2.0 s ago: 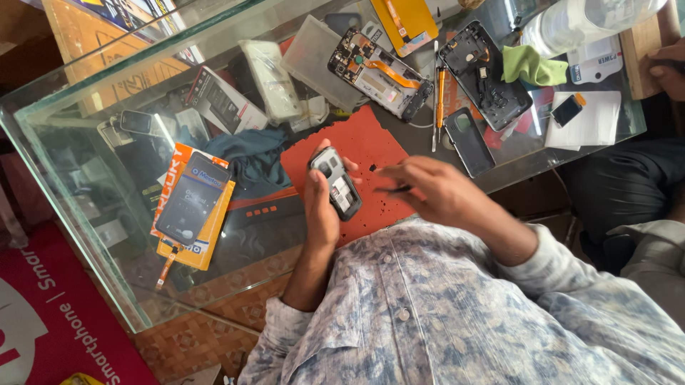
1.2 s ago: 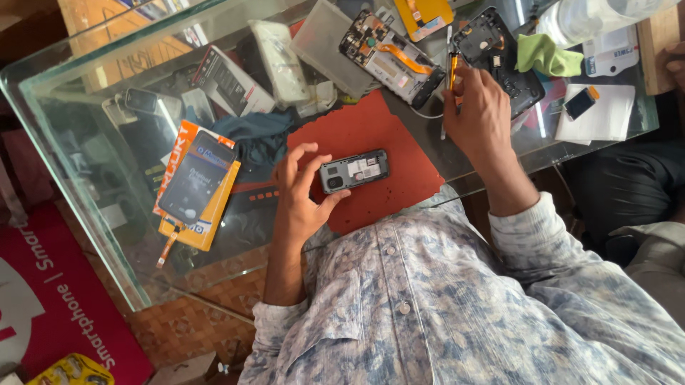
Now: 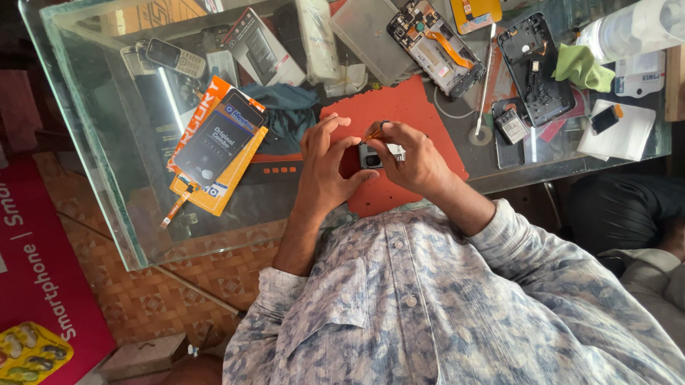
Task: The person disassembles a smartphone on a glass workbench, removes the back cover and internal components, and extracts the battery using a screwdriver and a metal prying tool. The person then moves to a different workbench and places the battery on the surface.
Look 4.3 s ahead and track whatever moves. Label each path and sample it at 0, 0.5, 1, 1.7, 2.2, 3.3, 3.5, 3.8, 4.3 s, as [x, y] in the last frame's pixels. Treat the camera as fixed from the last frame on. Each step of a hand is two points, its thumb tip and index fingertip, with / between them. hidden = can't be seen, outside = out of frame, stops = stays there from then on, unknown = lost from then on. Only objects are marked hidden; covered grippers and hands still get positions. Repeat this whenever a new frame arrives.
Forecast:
small black keypad phone: [383, 156] [397, 150] [400, 152] [404, 150] [404, 152] [392, 154] [391, 157] [394, 151] [394, 151]
orange precision screwdriver: [375, 134] [363, 145] [362, 143] [365, 135] hidden [399, 124] [398, 130] [406, 123] [383, 146]
left hand: [381, 177]/[356, 142] [379, 172]/[357, 141] [376, 173]/[360, 141] [373, 176]/[358, 144] [377, 174]/[359, 130] [385, 179]/[360, 143] [375, 168]/[364, 149] [365, 157]/[359, 155] [370, 161]/[365, 159]
right hand: [373, 146]/[379, 131] [366, 148]/[361, 142] [366, 150]/[359, 144] [360, 153]/[355, 136] [371, 157]/[367, 144] [394, 139]/[416, 105] [390, 146]/[419, 105] [397, 139]/[427, 109] [381, 151]/[383, 138]

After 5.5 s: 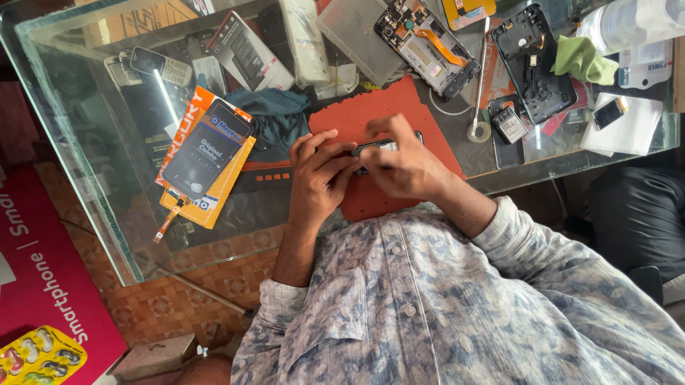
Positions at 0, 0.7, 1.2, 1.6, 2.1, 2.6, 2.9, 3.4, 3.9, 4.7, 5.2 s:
small black keypad phone: [386, 152] [382, 158] [385, 153] [378, 154] [372, 162] [371, 171] [376, 168] [380, 168] [379, 169] [376, 164] [381, 162]
orange precision screwdriver: hidden hidden hidden [378, 134] [377, 136] [388, 131] [407, 120] [399, 144] hidden hidden [403, 130]
right hand: [375, 161]/[365, 152] [384, 152]/[375, 148] [371, 152]/[370, 137] [370, 145]/[371, 123] [382, 143]/[386, 123] [381, 145]/[401, 106] [399, 129]/[429, 99] [393, 144]/[401, 127] [387, 152]/[385, 147] [388, 149]/[388, 141] [390, 136]/[400, 117]

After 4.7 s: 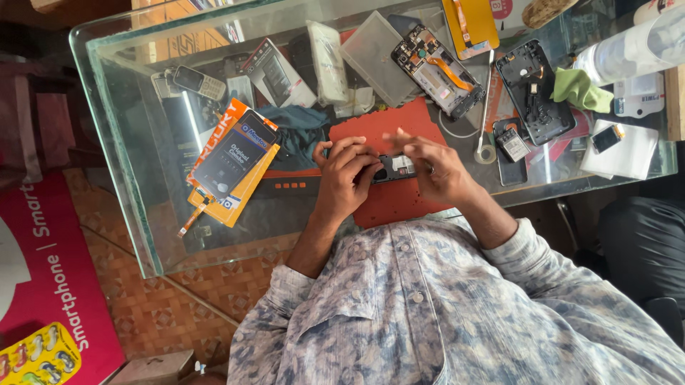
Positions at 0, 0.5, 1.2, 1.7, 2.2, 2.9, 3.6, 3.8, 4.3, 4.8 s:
small black keypad phone: [399, 166] [405, 163] [409, 162] [409, 166] [409, 164] [401, 158] [405, 153] stops
orange precision screwdriver: hidden [426, 138] [444, 128] [414, 148] [411, 148] [415, 130] [434, 116] [432, 113] [453, 110] [453, 110]
black replacement phone screen: [234, 155] [234, 155] [234, 155] [234, 155] [234, 155] [234, 155] [234, 155] [242, 137] [283, 145] [368, 145]
yellow Meetoo padded sleeve: [238, 192] [238, 192] [238, 192] [238, 192] [238, 192] [238, 192] [238, 192] [250, 165] [275, 174] [291, 176]
orange and white Mercury packet: [219, 138] [219, 138] [219, 138] [219, 138] [219, 138] [219, 138] [219, 138] [231, 114] [281, 126] [340, 132]
left hand: [379, 164]/[375, 165] [381, 164]/[377, 166] [379, 161]/[376, 159] [388, 159]/[385, 156] [389, 161]/[384, 158] [374, 153]/[370, 153] [324, 143]/[317, 120] [280, 164]/[217, 114] [301, 174]/[265, 126] [347, 183]/[326, 127]
right hand: [409, 157]/[411, 146] [410, 147]/[423, 126] [431, 139]/[459, 112] [410, 160]/[410, 145] [409, 155]/[410, 148] [412, 141]/[410, 131] [437, 123]/[436, 110] [429, 125]/[427, 112] [336, 164]/[337, 135] [411, 123]/[407, 132]

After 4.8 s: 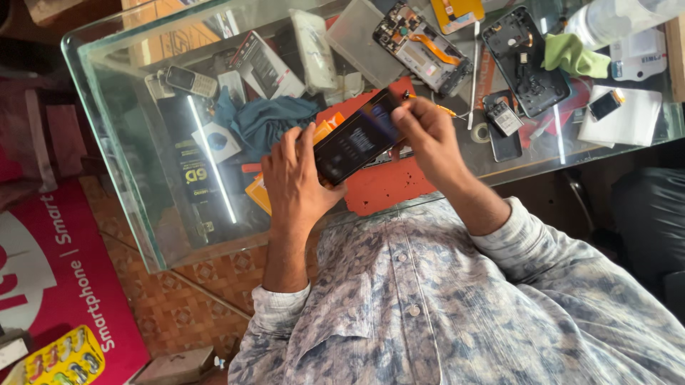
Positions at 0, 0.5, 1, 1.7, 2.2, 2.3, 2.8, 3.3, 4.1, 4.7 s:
black replacement phone screen: [359, 137] [465, 77] [429, 112] [413, 147] [411, 147] [415, 148] [428, 137] [429, 127] [434, 117] hidden
yellow Meetoo padded sleeve: [280, 176] [279, 147] [236, 168] [284, 143] [295, 145] [304, 149] [313, 157] [314, 156] [307, 154] [357, 155]
orange and white Mercury packet: [324, 128] [305, 133] [288, 174] stops
left hand: [340, 179]/[311, 124] [304, 165]/[258, 117] [169, 178]/[216, 126] [243, 150]/[261, 99] [272, 163]/[264, 99] [288, 169]/[268, 101] [314, 177]/[276, 117] [314, 179]/[273, 123] [301, 193]/[262, 129] [321, 163]/[335, 131]
right hand: [400, 111]/[397, 120] [529, 69]/[516, 74] [491, 100]/[495, 81] [465, 133]/[471, 103] [460, 127]/[464, 101] [463, 122]/[467, 96] [467, 113]/[475, 91] [474, 106]/[481, 87] [488, 111]/[506, 94] [385, 200]/[396, 164]

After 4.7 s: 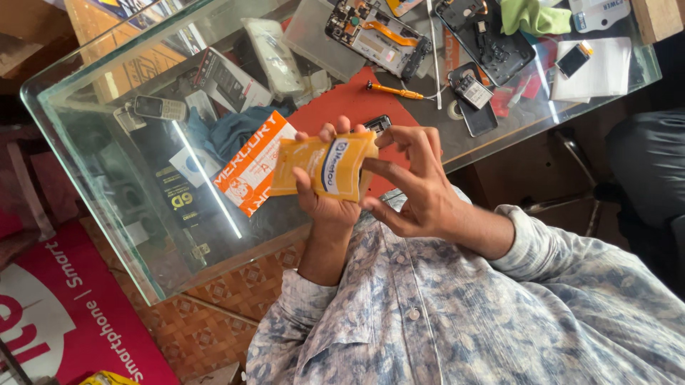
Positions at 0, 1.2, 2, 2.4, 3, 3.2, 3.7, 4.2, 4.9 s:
small black keypad phone: [375, 127] [373, 145] [372, 155] [368, 154] [360, 151] stops
orange precision screwdriver: [399, 92] [399, 92] [399, 92] [382, 123] [343, 163] [350, 181] [341, 199] [320, 210] [346, 187]
left hand: [295, 176]/[304, 141] [382, 166]/[364, 130] [380, 169]/[355, 132] [388, 172]/[365, 139] [384, 162]/[345, 130] [384, 164]/[346, 131] [353, 174]/[334, 132] [353, 171]/[322, 131] [354, 169]/[325, 129]
right hand: [363, 204]/[368, 166] [462, 119]/[473, 99] [453, 158]/[452, 143] [420, 115]/[420, 102] [392, 134]/[402, 106] [395, 148]/[408, 127] [391, 155]/[400, 144] [376, 162]/[381, 160] [378, 163]/[386, 153]

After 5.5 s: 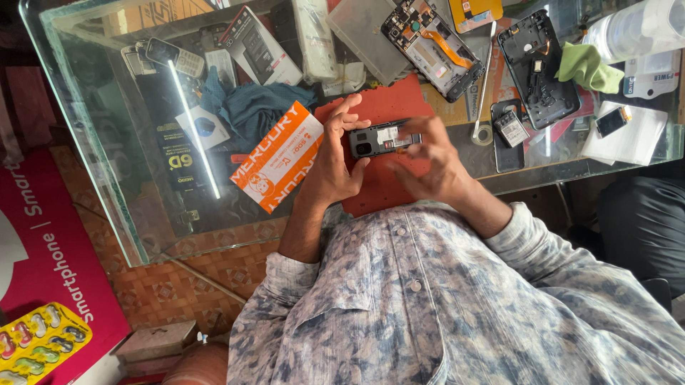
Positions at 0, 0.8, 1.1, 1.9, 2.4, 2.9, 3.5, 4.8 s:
small black keypad phone: [383, 139] [386, 143] [381, 143] [380, 142] [383, 169] [382, 168] [375, 170] [380, 159]
orange precision screwdriver: [409, 143] [451, 117] [448, 104] [446, 106] [424, 112] [444, 105] [410, 150] [381, 151]
left hand: [365, 160]/[354, 107] [385, 162]/[378, 132] [370, 149]/[366, 134] [375, 160]/[369, 125] [385, 196]/[377, 177] [384, 149]/[380, 136] [368, 203]/[352, 152] [380, 180]/[350, 131]
right hand: [388, 161]/[408, 144] [438, 127]/[480, 93] [438, 114]/[479, 73] [433, 116]/[446, 98] [413, 119]/[420, 107] [430, 112]/[435, 101] [403, 160]/[430, 137] [388, 153]/[385, 150]

